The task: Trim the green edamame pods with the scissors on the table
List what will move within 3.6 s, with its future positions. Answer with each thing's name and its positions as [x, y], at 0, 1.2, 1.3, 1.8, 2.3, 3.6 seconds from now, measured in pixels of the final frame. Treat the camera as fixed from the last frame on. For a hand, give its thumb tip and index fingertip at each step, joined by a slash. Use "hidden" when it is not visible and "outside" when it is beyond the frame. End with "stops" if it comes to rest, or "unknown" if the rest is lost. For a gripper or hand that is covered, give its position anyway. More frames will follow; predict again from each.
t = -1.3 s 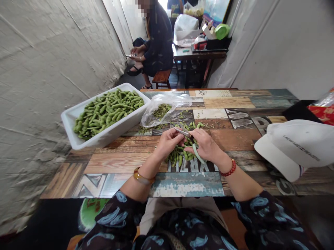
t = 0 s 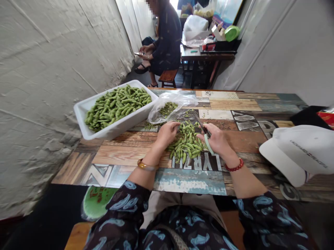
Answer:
scissors with pale green handles: [204, 132] [199, 135] [199, 136] stops
left hand: [177, 126]/[181, 126] [187, 128]/[184, 126] [188, 128]/[185, 128] [192, 132]/[190, 133] [189, 131]/[187, 133] [185, 128]/[181, 127]
right hand: [197, 134]/[199, 128] [191, 143]/[194, 131] [190, 145]/[193, 133] [189, 146]/[192, 136] [190, 145]/[192, 137] [189, 144]/[192, 132]

